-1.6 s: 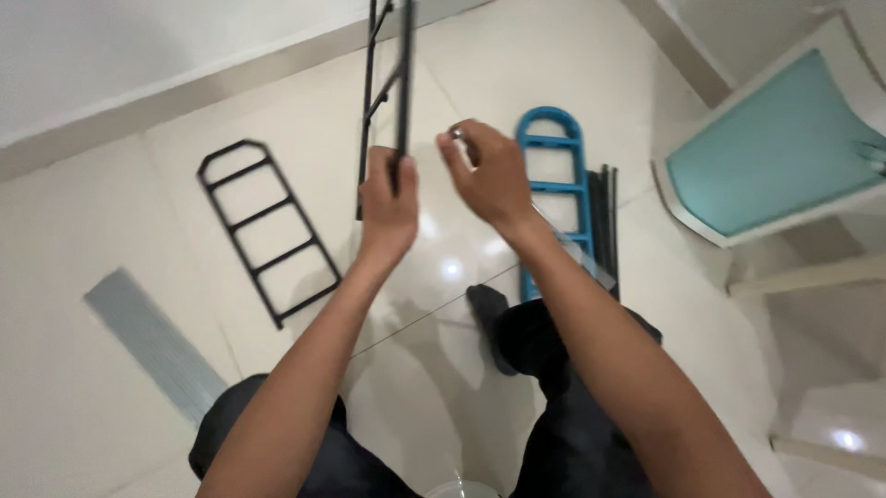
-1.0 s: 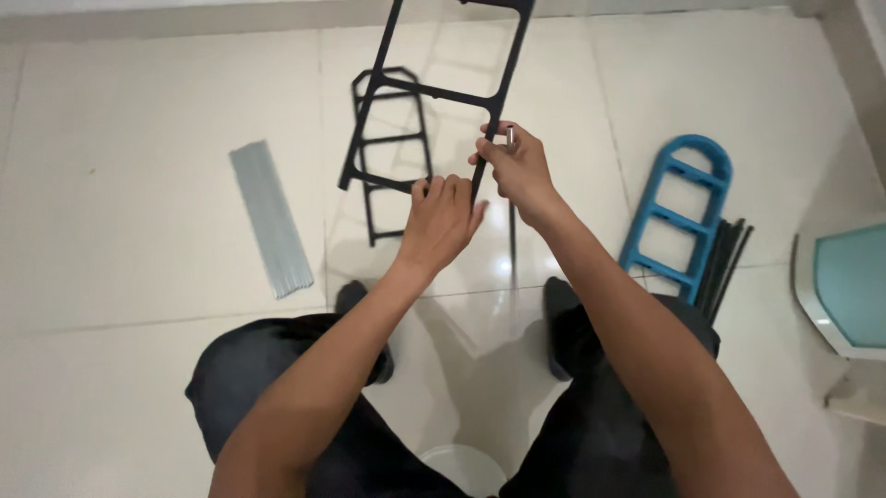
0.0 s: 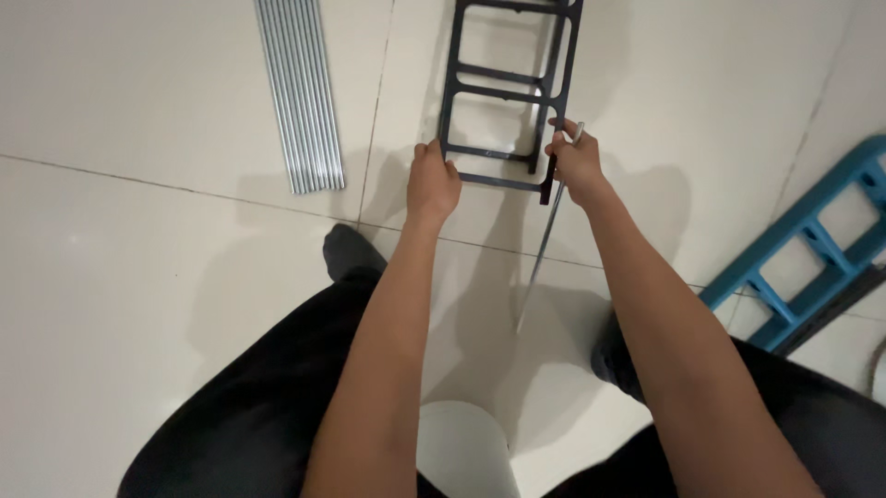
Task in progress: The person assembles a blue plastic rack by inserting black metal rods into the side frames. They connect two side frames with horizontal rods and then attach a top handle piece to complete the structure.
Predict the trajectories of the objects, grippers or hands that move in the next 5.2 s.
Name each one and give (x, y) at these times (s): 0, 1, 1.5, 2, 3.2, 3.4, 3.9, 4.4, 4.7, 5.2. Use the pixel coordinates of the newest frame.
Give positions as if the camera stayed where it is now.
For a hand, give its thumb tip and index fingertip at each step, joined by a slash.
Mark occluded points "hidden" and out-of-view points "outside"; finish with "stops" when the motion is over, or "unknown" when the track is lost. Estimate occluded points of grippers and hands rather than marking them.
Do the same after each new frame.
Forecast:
black ladder-shaped side frame: (509, 69) (527, 76) stops
thin silver metal rod: (548, 228) (516, 135) (478, 183) (413, 129) (399, 132) stops
left hand: (447, 161)/(437, 141) (475, 155)/(479, 181) (395, 215)/(380, 248) (343, 194)/(329, 191) (578, 180)/(565, 158) (652, 214)/(637, 192) (711, 236)/(736, 151) (699, 266)/(721, 190) (745, 279)/(766, 213) (754, 283)/(754, 251)
right hand: (556, 133)/(548, 124) (554, 98)/(543, 84) (483, 231)/(465, 222) (429, 228)/(437, 204) (647, 228)/(667, 202) (792, 279)/(823, 250) (881, 325)/outside (871, 360)/outside (877, 386)/outside (880, 386)/outside

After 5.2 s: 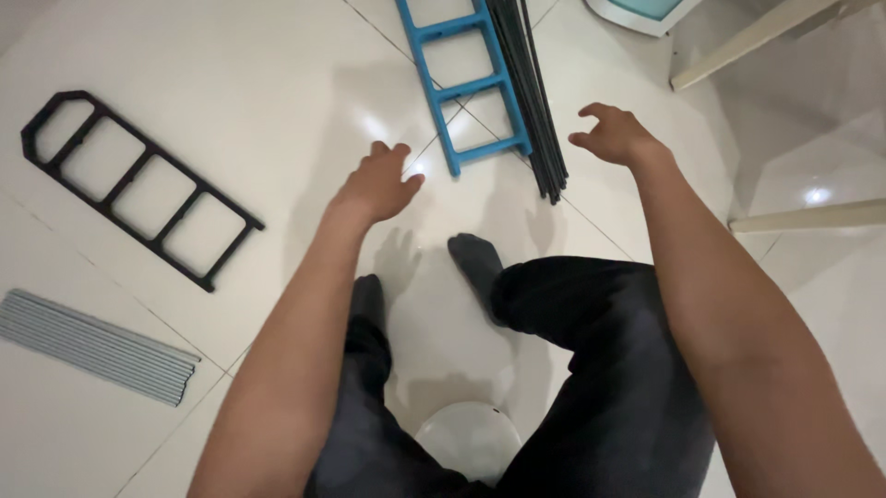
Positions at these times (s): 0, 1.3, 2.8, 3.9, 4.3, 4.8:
blue plastic side frame: (460, 58) (460, 58) (487, 80) (410, 95) (438, 80) (477, 77)
blue plastic side frame: hidden hidden hidden (408, 100) (399, 112) (382, 120)
left hand: (418, 181)/(404, 153) (406, 151)/(397, 138) (399, 202)/(397, 199) (404, 188)/(403, 191) (431, 200)/(414, 214) (398, 217)/(387, 221)
right hand: (571, 142)/(583, 115) (556, 141)/(563, 117) (466, 175)/(476, 157) (416, 185)/(420, 171) (443, 101)/(447, 75) (524, 78)/(516, 83)

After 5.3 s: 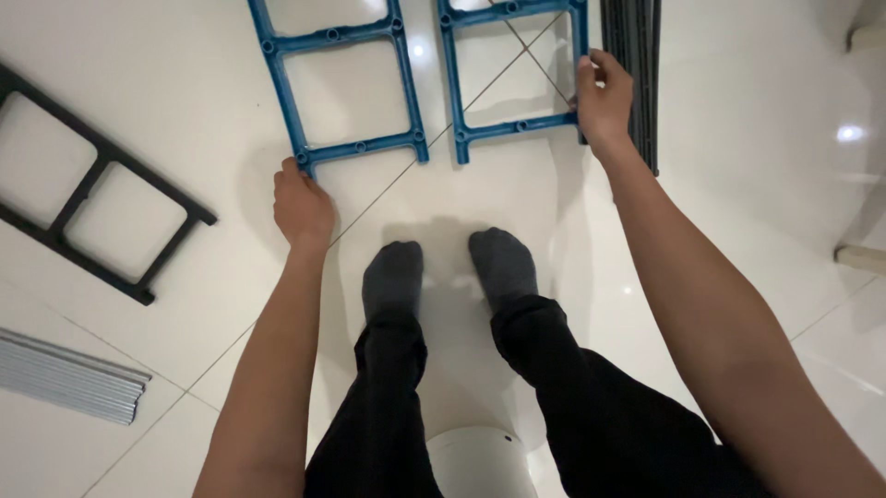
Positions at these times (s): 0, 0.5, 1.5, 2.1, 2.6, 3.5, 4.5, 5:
blue plastic side frame: (514, 35) outside stops
blue plastic side frame: (336, 39) (345, 28) outside outside outside outside outside (333, 256)
black metal rod: hidden (634, 72) (674, 0) outside (487, 50) (422, 137) (334, 74) (325, 95)
left hand: (305, 177)/(299, 165) (317, 175)/(312, 158) (323, 162)/(319, 147) (389, 179)/(390, 167) (330, 185)/(332, 170) (320, 191)/(315, 168) (322, 179)/(315, 151) (249, 172)/(179, 77)
right hand: (582, 63)/(584, 52) (620, 85)/(639, 62) (645, 49)/(641, 37) (396, 140)/(412, 115) (350, 143)/(354, 98) (289, 190)/(291, 170) (255, 165)/(267, 152) (309, 159)/(324, 144)

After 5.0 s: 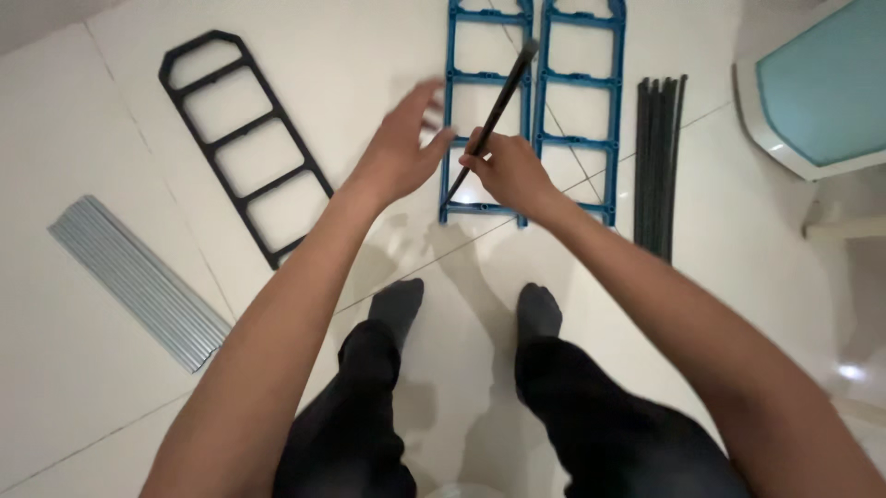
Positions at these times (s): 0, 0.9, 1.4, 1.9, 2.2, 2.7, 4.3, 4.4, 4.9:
black metal rod: (489, 125) (483, 176) (481, 172) (488, 155) (493, 149) (495, 151) (480, 159) stops
left hand: (451, 139)/(443, 86) (505, 120)/(503, 119) unknown
right hand: (465, 157)/(473, 154) (490, 154)/(499, 158) (490, 154)/(499, 159) (497, 141)/(511, 151) (498, 145)/(509, 152) (493, 150)/(507, 160) (481, 143)/(493, 153) (481, 143)/(493, 152) (480, 145)/(485, 149)

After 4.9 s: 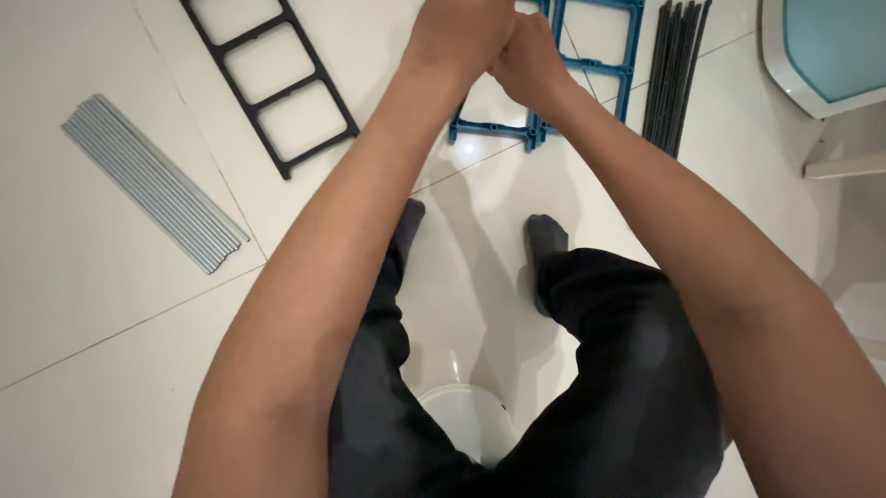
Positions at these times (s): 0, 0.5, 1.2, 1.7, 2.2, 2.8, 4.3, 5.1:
black metal rod: (482, 58) (483, 58) (481, 51) (480, 60) (481, 55) (519, 53) stops
black metal rod: hidden hidden hidden hidden hidden hidden (626, 166) (705, 111)
left hand: (490, 10)/(488, 16) outside outside (490, 18)/(486, 22) outside (549, 144)/(519, 131) (525, 144)/(515, 127) (634, 167)/(630, 140)
right hand: (487, 48)/(492, 53) (486, 33)/(485, 40) (482, 40)/(484, 45) (483, 41)/(483, 37) (542, 88)/(547, 55) (612, 217)/(615, 210) (610, 224)/(618, 224) (733, 157)/(706, 167)

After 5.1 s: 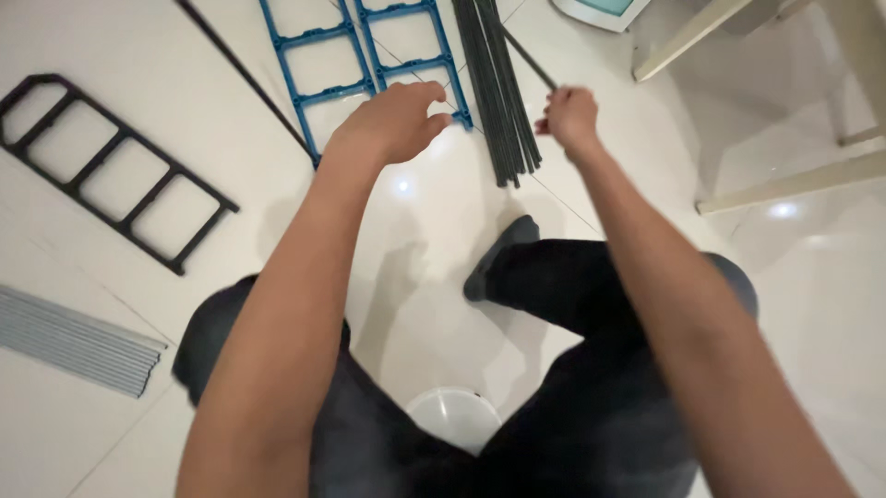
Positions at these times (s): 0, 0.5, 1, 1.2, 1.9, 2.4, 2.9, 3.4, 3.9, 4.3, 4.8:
black metal rod: (523, 55) (438, 9) (385, 78) (372, 68) (377, 70) stops
left hand: (441, 119)/(436, 99) (397, 85)/(382, 39) (399, 69)/(381, 72) (394, 63)/(377, 64) (378, 54)/(376, 55) (379, 63)/(375, 53) (378, 59)/(380, 58) (376, 59)/(377, 61) (372, 65)/(376, 64) (376, 65)/(379, 65) (383, 59)/(382, 54)

